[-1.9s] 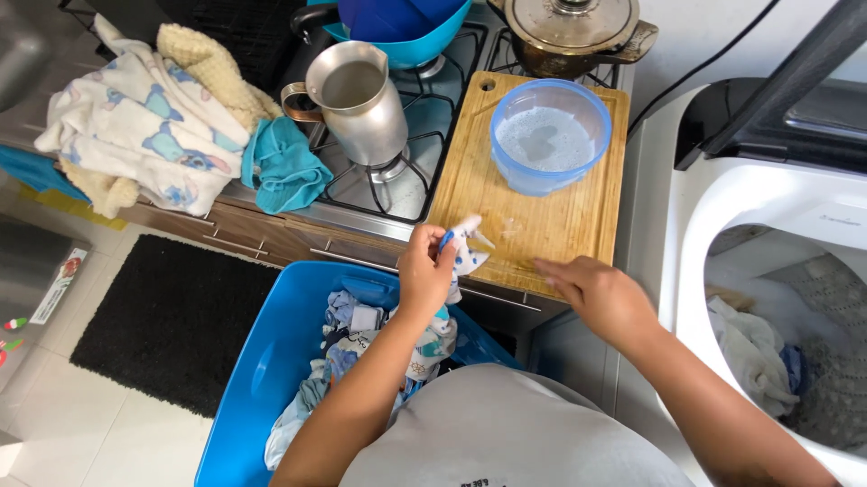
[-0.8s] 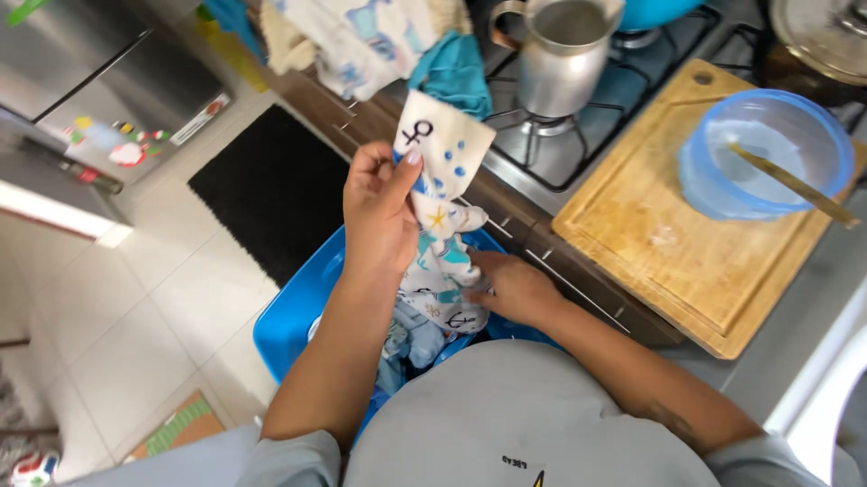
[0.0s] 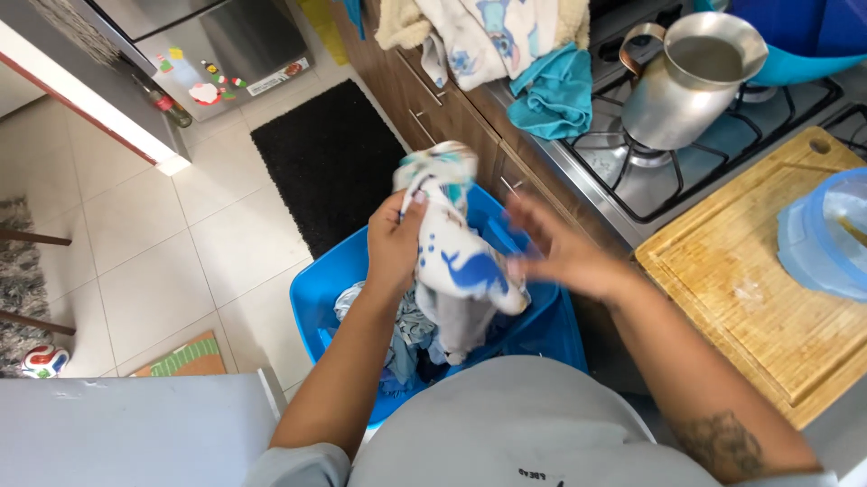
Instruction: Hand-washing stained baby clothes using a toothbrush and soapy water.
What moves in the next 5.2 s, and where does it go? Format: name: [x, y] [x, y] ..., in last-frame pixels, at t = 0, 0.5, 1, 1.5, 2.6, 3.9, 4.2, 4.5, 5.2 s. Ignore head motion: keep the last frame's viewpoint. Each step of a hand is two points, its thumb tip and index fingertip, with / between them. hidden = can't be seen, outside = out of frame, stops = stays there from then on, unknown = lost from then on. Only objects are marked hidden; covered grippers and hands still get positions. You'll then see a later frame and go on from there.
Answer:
white baby garment with whale and anchor print: [454, 250] [493, 220] [469, 240] [469, 250] [527, 285] [540, 294] [539, 297] [537, 301] [540, 305]
left hand: [423, 198]/[435, 193] [476, 234]/[418, 180] [450, 200]/[460, 189] [479, 245]/[464, 221] [545, 277]/[540, 266] [559, 288]/[568, 280] [552, 286]/[555, 289] [550, 285]/[554, 285] [549, 298]/[548, 295]
right hand: [511, 262]/[515, 194] [519, 178]/[506, 169] [493, 268]/[489, 229] [564, 234]/[553, 207] [566, 279]/[582, 248] [581, 294]/[586, 273] [575, 306]/[574, 292] [572, 303]/[577, 292] [559, 300]/[555, 298]

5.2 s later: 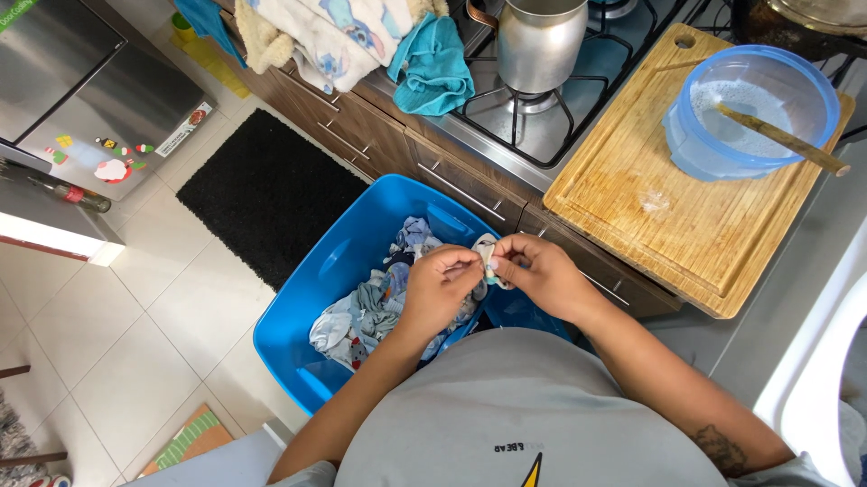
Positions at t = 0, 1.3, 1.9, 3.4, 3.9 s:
white baby garment with whale and anchor print: [477, 277] [484, 282] [480, 277] [532, 251] [526, 245]
left hand: [482, 268]/[481, 266] [491, 276]/[480, 266] [480, 256]/[481, 229] [619, 199]/[631, 169] [613, 222]/[635, 208]
right hand: [492, 266]/[490, 265] [501, 267]/[517, 266] [506, 291]/[506, 278] [648, 208]/[649, 170] [651, 210]/[643, 185]

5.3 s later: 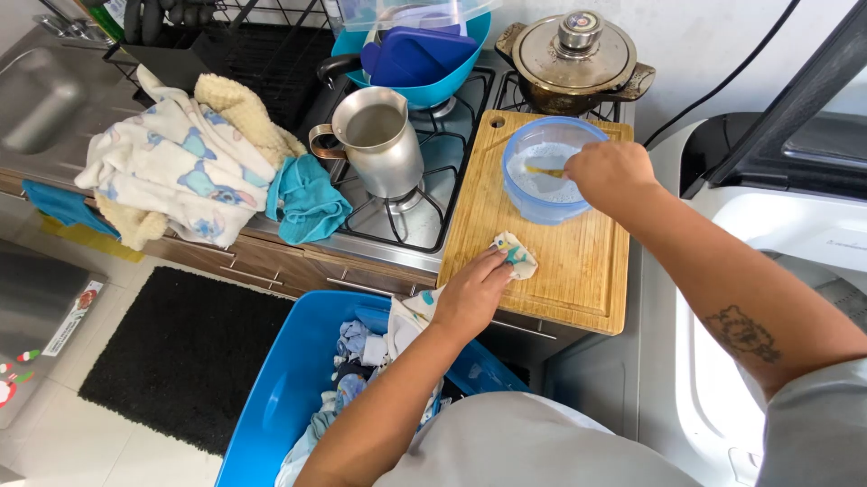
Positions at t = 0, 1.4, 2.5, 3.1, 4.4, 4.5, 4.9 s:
wooden toothbrush: [558, 173] [572, 270] [565, 265] [561, 285] [585, 180] [601, 169] [587, 225]
right hand: [575, 178]/[571, 178] [579, 286]/[569, 265] [572, 280]/[562, 261] [588, 306]/[578, 282] [599, 184]/[602, 183] [618, 162]/[629, 165] [598, 238]/[584, 225]

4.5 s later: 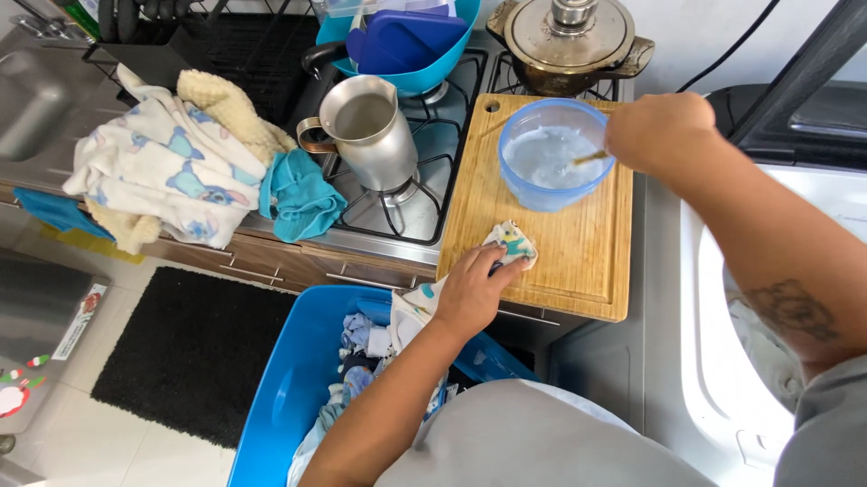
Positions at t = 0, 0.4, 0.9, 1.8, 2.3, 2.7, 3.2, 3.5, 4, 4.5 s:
wooden toothbrush: [599, 156] [586, 215] [551, 262] [556, 266] [562, 261] [552, 255] [573, 277] [562, 265] [557, 268] [556, 253]
right hand: [617, 147]/[628, 150] [598, 227]/[583, 214] [574, 283]/[564, 262] [578, 284]/[566, 260] [581, 278]/[571, 255] [572, 275]/[562, 253] [593, 285]/[580, 263] [585, 283]/[575, 262] [586, 296]/[575, 276] [589, 283]/[574, 254]

